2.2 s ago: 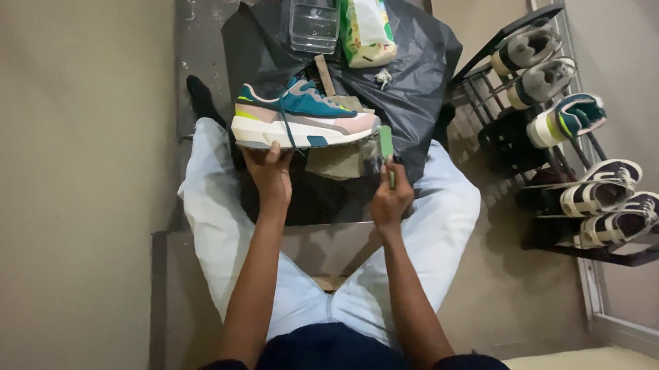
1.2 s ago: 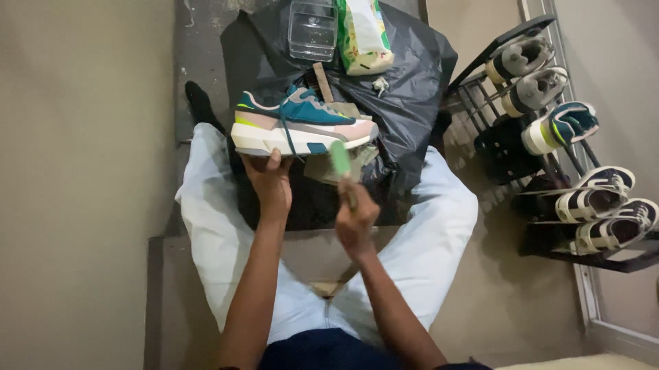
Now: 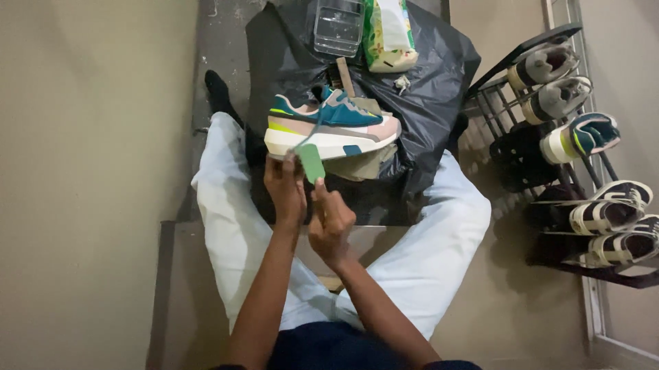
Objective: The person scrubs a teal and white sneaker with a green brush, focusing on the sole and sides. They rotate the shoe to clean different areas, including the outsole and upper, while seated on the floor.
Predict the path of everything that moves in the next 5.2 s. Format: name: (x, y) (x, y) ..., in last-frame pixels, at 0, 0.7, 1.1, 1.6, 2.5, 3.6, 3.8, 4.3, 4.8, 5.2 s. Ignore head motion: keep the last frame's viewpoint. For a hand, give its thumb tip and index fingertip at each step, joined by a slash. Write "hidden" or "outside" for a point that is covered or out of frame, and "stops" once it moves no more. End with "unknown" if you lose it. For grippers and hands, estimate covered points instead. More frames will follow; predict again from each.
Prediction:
teal and white sneaker: (329, 128) (331, 130) (334, 130) (332, 132) (339, 130) (339, 124) (338, 123) (325, 112) (334, 102) (344, 108)
green scrub brush: (314, 171) (380, 162) (340, 168) (363, 168) (379, 177) (410, 163) (432, 162) (423, 123) (426, 131) (426, 131)
left hand: (291, 149)/(282, 139) (290, 149)/(281, 139) (294, 153)/(281, 140) (295, 153)/(282, 142) (299, 153)/(286, 141) (294, 143)/(284, 131) (289, 142)/(281, 131) (265, 132)/(272, 126) (268, 122)/(275, 119) (290, 133)/(289, 123)
right hand: (323, 196)/(317, 191) (372, 186)/(363, 184) (342, 192)/(334, 187) (355, 189)/(353, 185) (363, 189)/(359, 186) (398, 179)/(399, 173) (424, 176)/(427, 171) (426, 129)/(426, 127) (393, 153)/(394, 144) (344, 151)/(370, 121)

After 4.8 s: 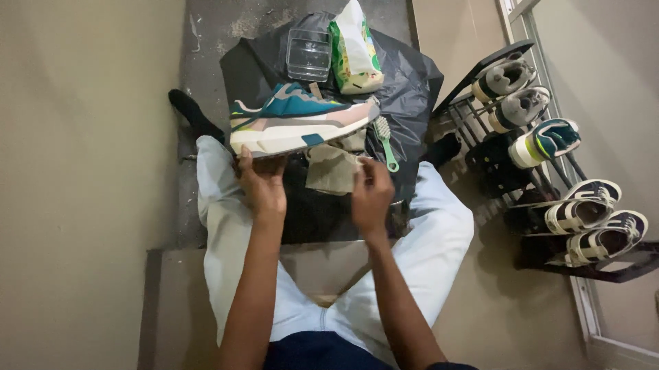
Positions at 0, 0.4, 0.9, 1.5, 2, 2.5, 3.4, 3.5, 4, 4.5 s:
teal and white sneaker: (301, 122) (308, 126) (325, 149) (337, 145) (335, 146) (333, 149) (332, 149) (331, 146) (334, 147) (347, 165)
left hand: (238, 143)/(247, 141) (260, 152)/(261, 144) (342, 210)/(288, 164) (341, 199)/(318, 185) (332, 223)/(309, 186) (322, 163)/(312, 154) (321, 155)/(327, 141) (324, 149)/(328, 140) (330, 147)/(323, 127) (285, 132)/(283, 112)
right hand: (360, 166)/(360, 157) (309, 166)/(329, 136) (350, 187)/(351, 153) (354, 176)/(355, 168) (350, 178)/(357, 167) (352, 167)/(360, 142) (351, 156)/(346, 144) (351, 150)/(347, 144) (357, 152)/(358, 137) (377, 147)/(370, 133)

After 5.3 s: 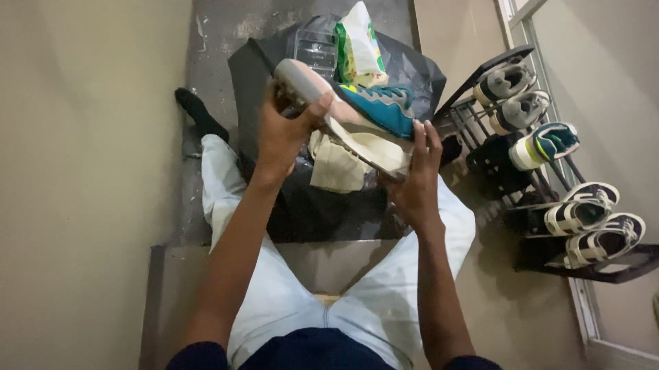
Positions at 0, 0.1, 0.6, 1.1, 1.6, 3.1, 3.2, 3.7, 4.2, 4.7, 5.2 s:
teal and white sneaker: (353, 119) (359, 115) (398, 89) (355, 101) (352, 107) (327, 146) (327, 150) (324, 157) (321, 159) (318, 159) (327, 162)
green scrub brush: hidden hidden hidden hidden hidden (390, 147) (390, 147) (348, 49) (322, 56) (343, 46) (398, 154)
left hand: (337, 96)/(291, 73) (344, 95)/(298, 68) (325, 149)/(329, 65) (312, 133)/(334, 101) (315, 128)/(328, 113) (312, 187)/(296, 133) (312, 189)/(297, 136) (307, 193)/(304, 138) (307, 192)/(306, 138) (310, 194)/(308, 140) (317, 193)/(315, 145)
right hand: (377, 173)/(417, 123) (376, 165)/(426, 122) (372, 186)/(416, 125) (336, 194)/(366, 147) (336, 186)/(357, 152) (391, 163)/(399, 156) (391, 165)/(399, 155) (367, 69)/(361, 66) (338, 70)/(329, 50) (357, 54)/(356, 55) (402, 172)/(401, 167)

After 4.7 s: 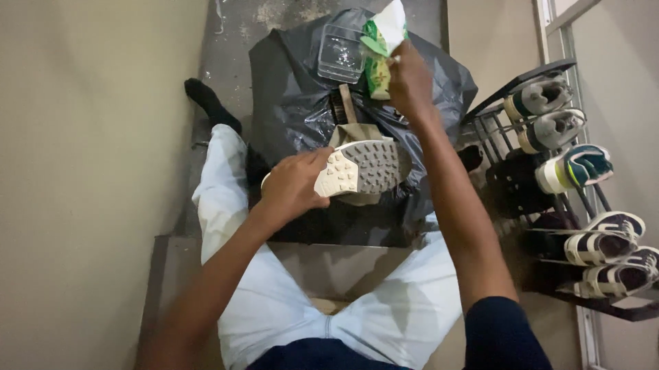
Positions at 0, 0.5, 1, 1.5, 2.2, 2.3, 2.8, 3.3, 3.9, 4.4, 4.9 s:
teal and white sneaker: (340, 171) (349, 176) (350, 176) (351, 176) (351, 176) (355, 172) (350, 162) (346, 162) (345, 174) (355, 164) (351, 170)
green scrub brush: (378, 48) (425, 172) (410, 179) (418, 182) (407, 164) (409, 158) (411, 168) (384, 179) (405, 178) (404, 175) (400, 170)
left hand: (327, 207)/(331, 150) (336, 208)/(338, 156) (340, 208)/(339, 155) (343, 208)/(335, 157) (345, 205)/(336, 156) (347, 199)/(337, 151) (343, 195)/(328, 148) (338, 194)/(325, 147) (337, 204)/(332, 157) (341, 194)/(337, 145) (334, 200)/(338, 147)
right hand: (393, 59)/(391, 59) (428, 192)/(427, 186) (417, 202)/(421, 187) (423, 197)/(421, 190) (404, 190)/(407, 172) (405, 186)/(409, 167) (407, 196)/(411, 180) (393, 208)/(392, 188) (398, 209)/(406, 189) (401, 205)/(406, 185) (398, 200)/(400, 180)

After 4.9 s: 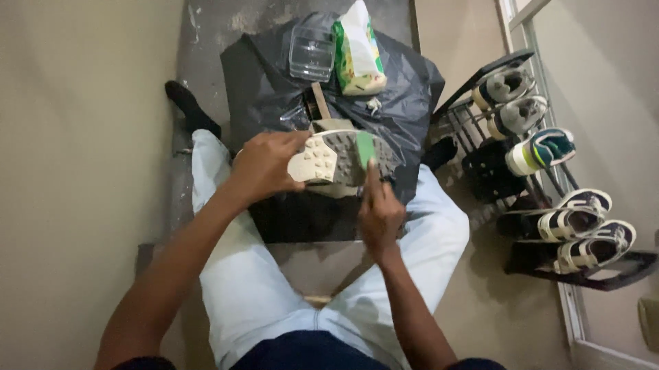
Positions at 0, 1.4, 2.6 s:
green scrub brush: (367, 155) (374, 152) (392, 139)
right hand: (367, 184)/(367, 164) (376, 185)/(377, 163) (393, 171)/(395, 149)

